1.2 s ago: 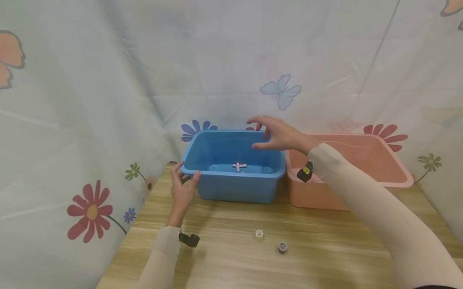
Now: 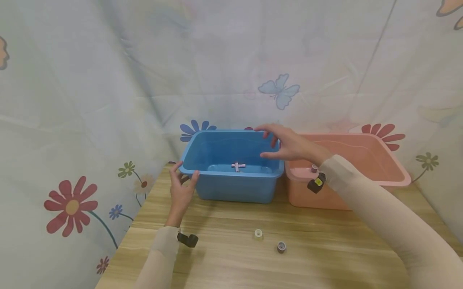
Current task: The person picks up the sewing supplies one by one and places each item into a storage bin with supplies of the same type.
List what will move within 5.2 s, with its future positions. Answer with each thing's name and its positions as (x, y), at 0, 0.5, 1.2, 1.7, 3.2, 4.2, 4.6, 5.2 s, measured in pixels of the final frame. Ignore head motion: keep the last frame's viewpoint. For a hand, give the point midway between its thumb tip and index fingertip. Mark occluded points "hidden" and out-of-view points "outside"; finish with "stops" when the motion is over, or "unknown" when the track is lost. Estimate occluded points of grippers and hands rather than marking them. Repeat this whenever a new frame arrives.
right hand: (252, 144) (256, 146) (261, 150) (265, 155) (277, 175) (284, 191) (283, 197) (283, 208)

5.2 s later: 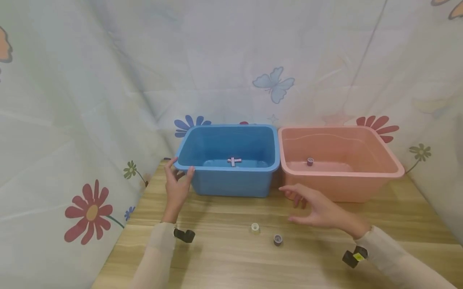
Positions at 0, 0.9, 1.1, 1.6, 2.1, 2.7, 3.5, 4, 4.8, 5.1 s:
dark thread spool: (278, 240) (278, 240) (278, 240) (278, 240) (278, 240) (278, 240) (277, 238) (277, 237) (278, 233) (279, 230)
right hand: (279, 203) (276, 213) (274, 215) (272, 218) (271, 223) (269, 230) (271, 237) (271, 237) (272, 232) (273, 229)

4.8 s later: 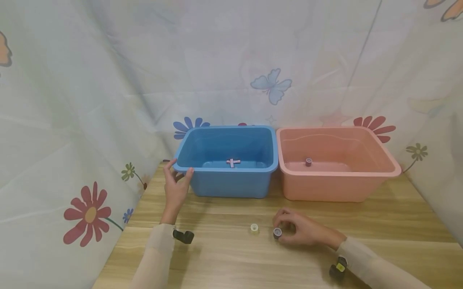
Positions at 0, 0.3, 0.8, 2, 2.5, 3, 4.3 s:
dark thread spool: (277, 233) (278, 230) (279, 227) (281, 221) (281, 219) (280, 215) (281, 203)
right hand: (272, 233) (272, 230) (272, 227) (275, 221) (276, 219) (275, 215) (275, 202)

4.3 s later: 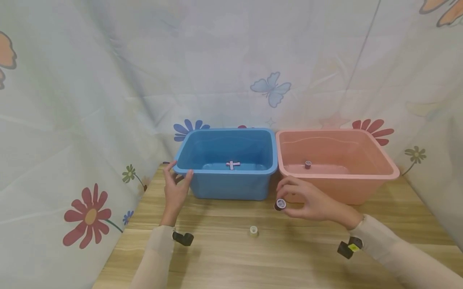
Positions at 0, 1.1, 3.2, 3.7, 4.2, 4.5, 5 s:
dark thread spool: (280, 205) (282, 192) hidden (298, 151) (303, 145) (304, 141) hidden
right hand: (274, 204) (275, 193) unknown

